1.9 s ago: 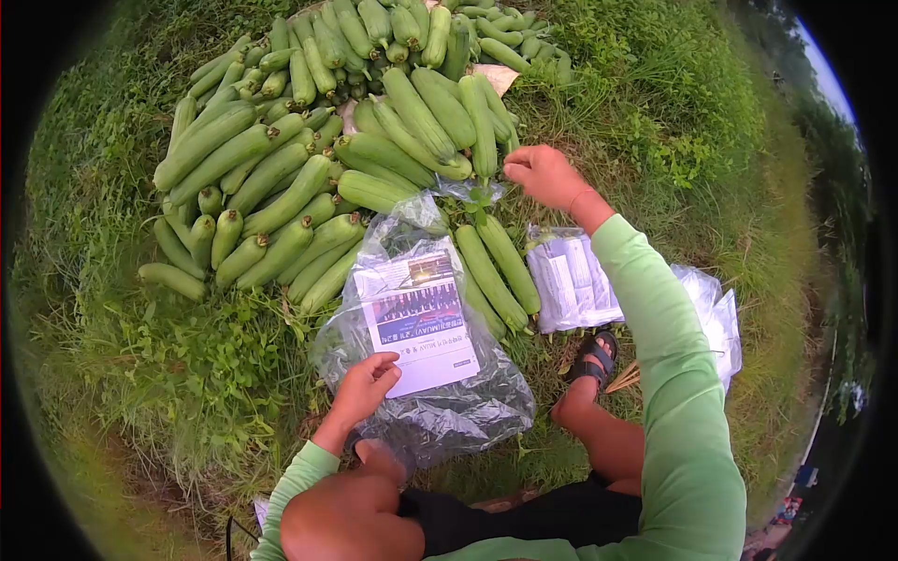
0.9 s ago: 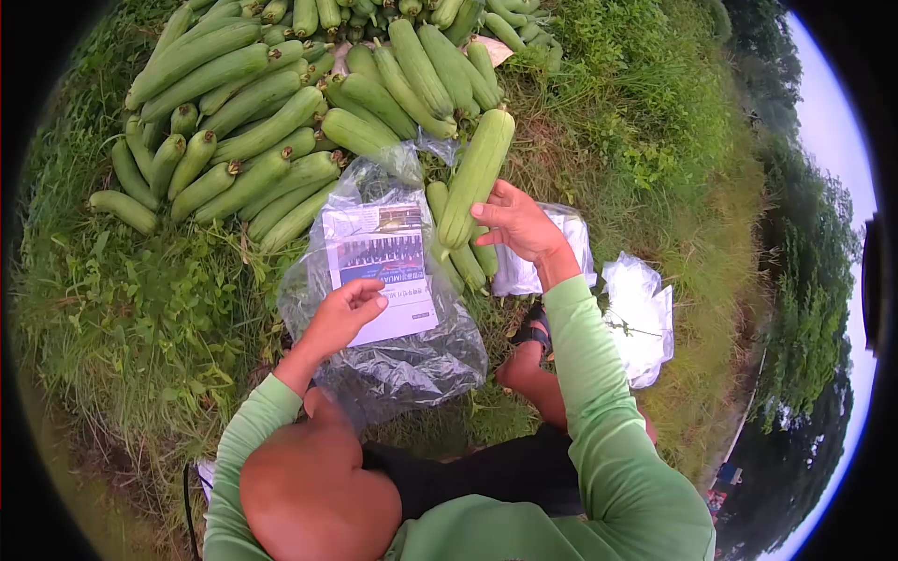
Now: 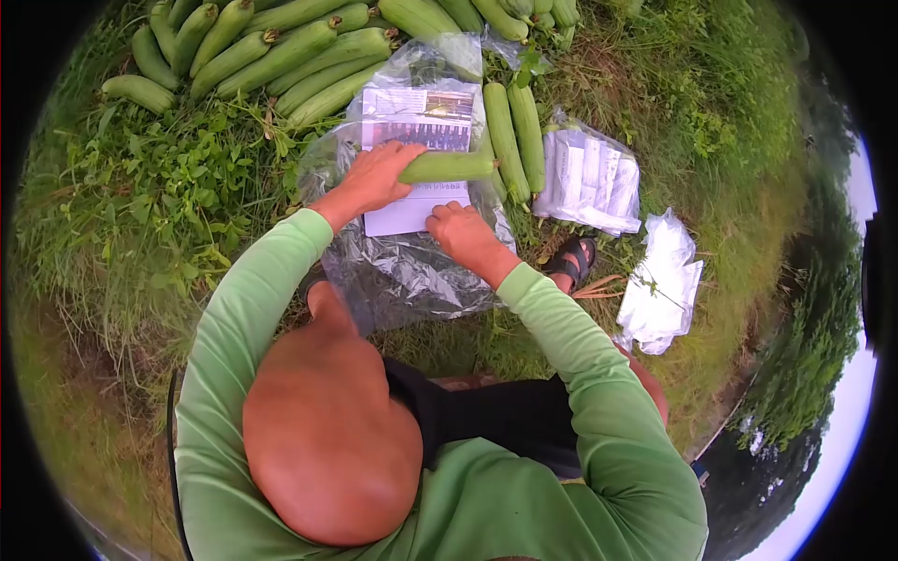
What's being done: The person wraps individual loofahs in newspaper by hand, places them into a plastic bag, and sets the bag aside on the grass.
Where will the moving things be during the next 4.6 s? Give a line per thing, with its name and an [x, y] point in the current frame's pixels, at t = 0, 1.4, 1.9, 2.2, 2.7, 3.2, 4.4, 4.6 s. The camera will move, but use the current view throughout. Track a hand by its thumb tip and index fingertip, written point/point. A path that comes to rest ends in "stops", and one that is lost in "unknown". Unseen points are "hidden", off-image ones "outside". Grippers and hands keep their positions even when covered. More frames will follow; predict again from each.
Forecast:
green loofah: [438, 167] hidden hidden hidden hidden [727, 235] hidden hidden
newspaper sheet: [417, 157] [413, 160] [419, 151] [413, 146] [501, 133] [677, 227] [592, 176] [591, 176]
clear plastic bag of wrapped loofahs: [588, 178] [588, 178] [588, 178] [588, 178] [588, 178] [588, 178] [618, 183] [622, 191]
left hand: [405, 187]/[422, 148] [411, 178]/[406, 172] [409, 178]/[404, 161] [406, 205]/[414, 168] [550, 154]/[539, 125] [743, 269]/[723, 247] [621, 235]/[628, 225] [612, 250]/[624, 235]
right hand: [440, 233]/[439, 231] [431, 178]/[435, 173] [429, 191]/[428, 175] [418, 198]/[422, 168] [645, 188]/[607, 172] [724, 273]/[687, 244] [593, 208]/[609, 190] [590, 206]/[605, 190]

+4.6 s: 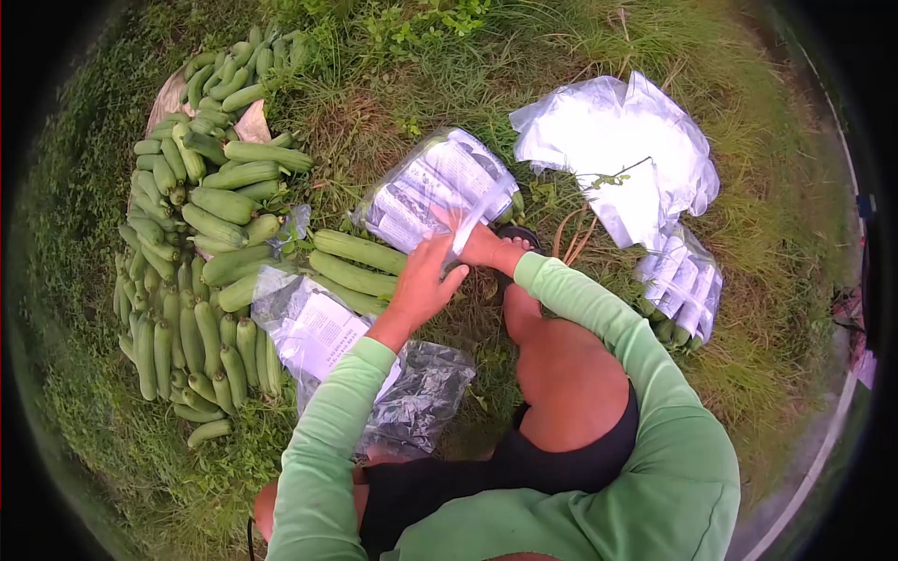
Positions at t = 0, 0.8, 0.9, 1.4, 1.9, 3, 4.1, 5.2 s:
green loofah: [224, 205] [224, 205] [224, 205] [224, 205] [224, 205] [224, 205] [184, 257] [332, 352]
newspaper sheet: [326, 337] [326, 337] [326, 337] [326, 337] [326, 337] [326, 337] [326, 337] [344, 355]
left hand: [462, 268]/[457, 241] [243, 558]/[221, 545] outside outside unknown
right hand: [432, 243]/[436, 205] [606, 298]/[608, 259] [554, 355]/[552, 294] [392, 484]/[382, 461] [408, 536]/[386, 522] [273, 307]/[274, 283] [200, 258]/[204, 262] [381, 390]/[382, 386]

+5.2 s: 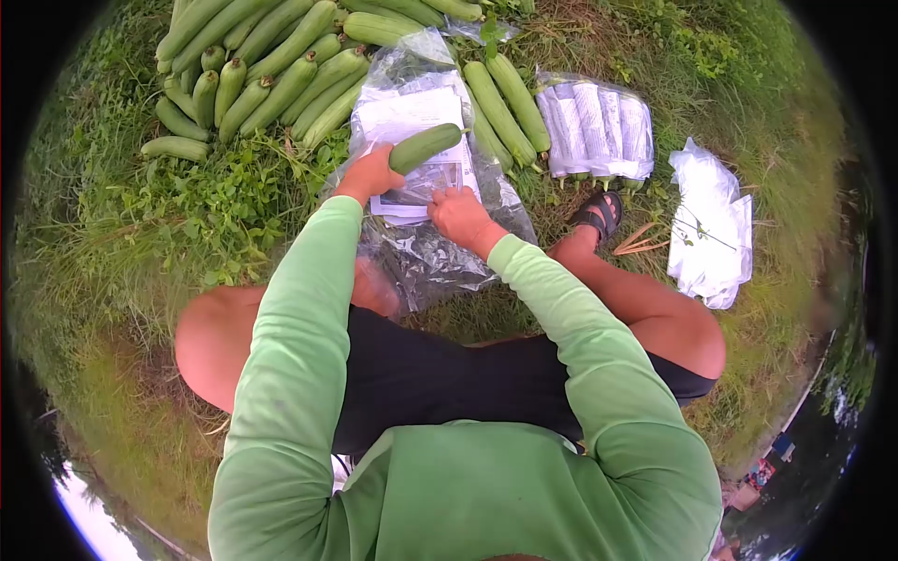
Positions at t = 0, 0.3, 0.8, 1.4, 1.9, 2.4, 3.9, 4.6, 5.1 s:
green loofah: [421, 149] [439, 160] [431, 173] hidden hidden hidden hidden hidden hidden
newspaper sheet: [418, 161] [419, 147] [416, 145] [416, 140] [436, 134] [587, 219] [627, 127] [617, 128] [617, 128]
clear plastic bag of wrapped loofahs: [593, 129] [593, 129] [593, 129] [593, 129] [593, 129] [593, 129] [613, 125] [594, 126] [594, 126]
left hand: [399, 181]/[393, 154] [413, 190]/[412, 161] [426, 183]/[420, 172] [416, 170]/[404, 152] [445, 177]/[462, 135] [625, 236]/[617, 199] [664, 178]/[661, 171] [455, 129]/[455, 109] [537, 292]/[557, 201]
right hand: [438, 217]/[439, 215] [456, 215]/[455, 215] [454, 183]/[451, 182] [428, 176]/[427, 169] [455, 179]/[464, 174] [631, 214]/[640, 184] [628, 154]/[631, 139] [597, 237]/[605, 221] [667, 176]/[667, 165]

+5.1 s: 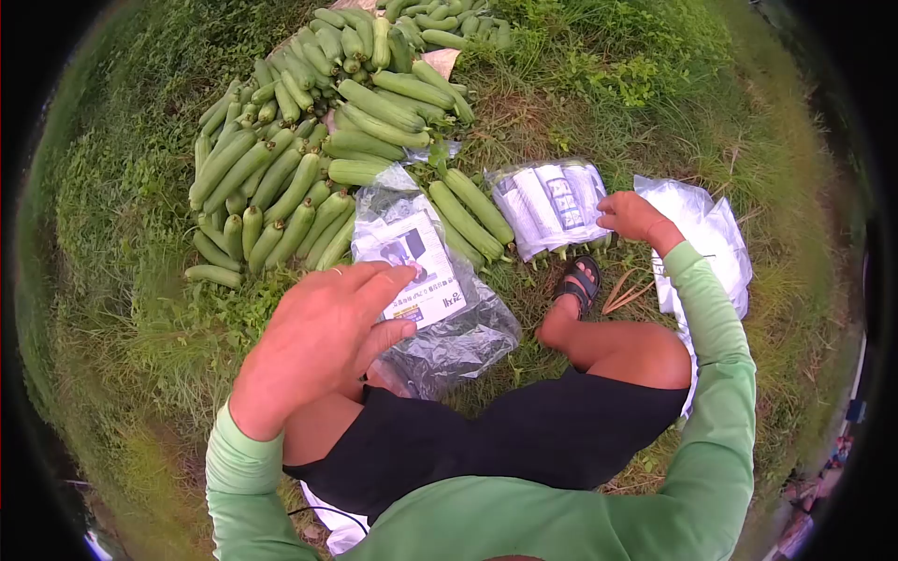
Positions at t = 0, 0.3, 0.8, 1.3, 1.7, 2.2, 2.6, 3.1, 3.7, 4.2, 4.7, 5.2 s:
green loofah: [443, 88] [443, 88] [443, 88] [444, 84] [490, 132] [473, 201] [473, 208] stops
green loofah: [382, 107] [382, 107] [382, 107] [382, 107] [382, 107] [382, 107] [382, 107] [373, 104] [506, 119] [508, 142] stops
left hand: [405, 330]/[405, 276] [383, 358]/[385, 310] [337, 308]/[344, 258] [344, 287]/[353, 242] [350, 324]/[361, 268] [361, 359]/[369, 305] [351, 357]/[363, 309] [351, 316]/[362, 284] [356, 350]/[367, 304] [351, 312]/[370, 281] [357, 318]/[379, 295] [348, 320]/[366, 297]
right hand: [602, 222]/[603, 211] [498, 140]/[500, 134] [463, 114]/[470, 107] [458, 113]/[470, 103] [490, 149]/[494, 162] [493, 232]/[498, 227] [481, 199]/[492, 191] [391, 130]/[404, 102] [483, 132]/[492, 137] [485, 144]/[491, 150] [411, 139]/[414, 123] [394, 144]/[402, 125]

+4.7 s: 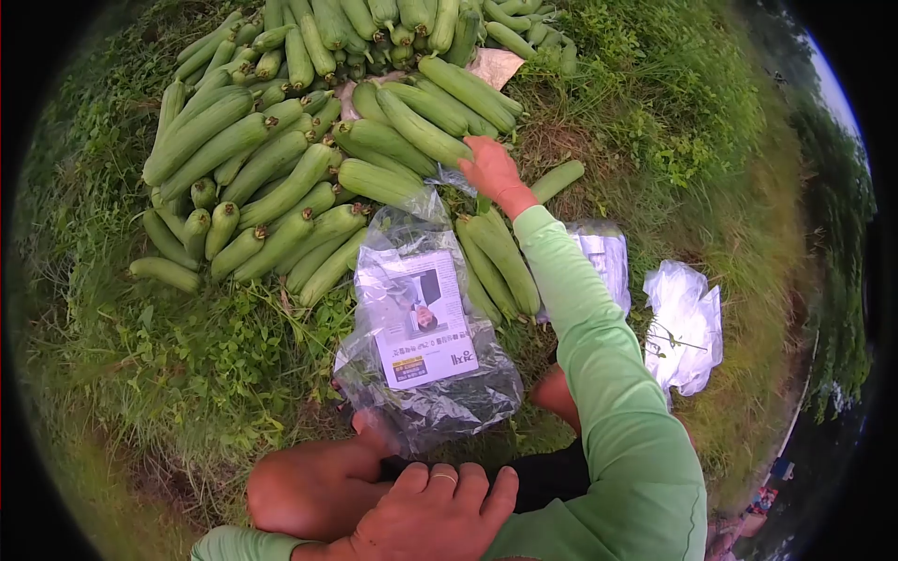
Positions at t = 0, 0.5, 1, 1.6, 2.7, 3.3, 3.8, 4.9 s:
green loofah: [424, 130] [420, 131] [496, 196] [479, 275] [490, 290] stops
green loofah: [467, 94] [467, 94] [467, 94] [467, 94] [439, 108] [483, 260] [430, 323] [434, 331]
newspaper sheet: [422, 320] [422, 320] [422, 320] [422, 320] [422, 320] [422, 320] [409, 302] [421, 311]
left hand: [475, 498]/[503, 473] [468, 504]/[491, 479] [468, 534]/[492, 498] [473, 549]/[496, 522] [449, 521]/[460, 482] [481, 386]/[456, 316] [424, 371]/[414, 338] [413, 369]/[415, 333]
right hand: [461, 163]/[468, 142] [437, 163]/[450, 138] [510, 231]/[504, 220] [492, 315]/[510, 297] [428, 107]/[441, 82] [511, 349]/[501, 294] [433, 380]/[434, 372] [445, 387]/[449, 387]

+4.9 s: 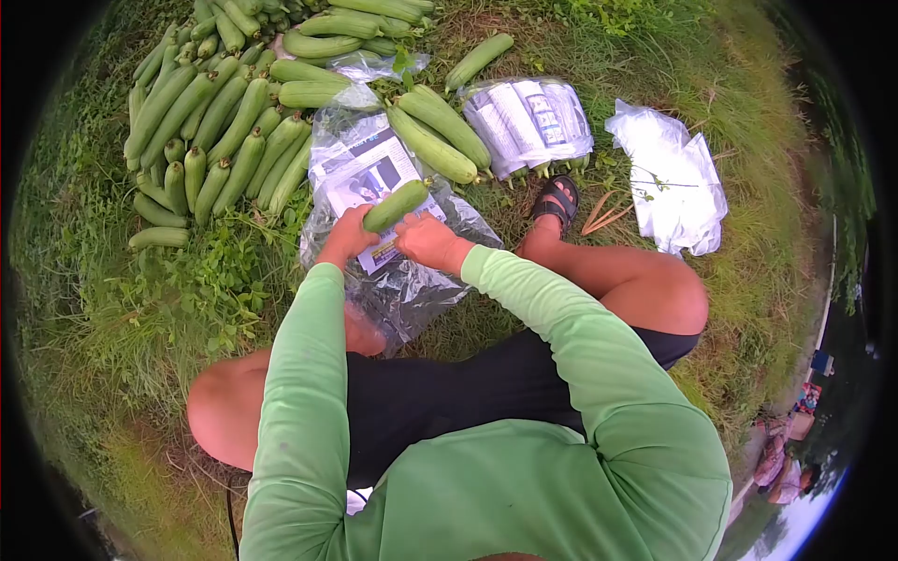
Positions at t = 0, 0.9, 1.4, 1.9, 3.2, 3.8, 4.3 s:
green loofah: [394, 206] hidden hidden [461, 157] hidden hidden hidden
newspaper sheet: [376, 189] [375, 195] [376, 193] [441, 167] [511, 84] [492, 90] [470, 95]
left hand: [377, 242]/[373, 209] [384, 230]/[381, 221] [389, 233]/[384, 208] [445, 190]/[419, 150] [545, 83]/[532, 60] [510, 40]/[537, 35] [456, 51]/[497, 27]
right hand: [408, 249]/[412, 249] [396, 213]/[397, 210] [400, 222]/[393, 211] [428, 138]/[442, 151] [606, 66]/[602, 78] [569, 62]/[560, 78] [585, 57]/[517, 71]

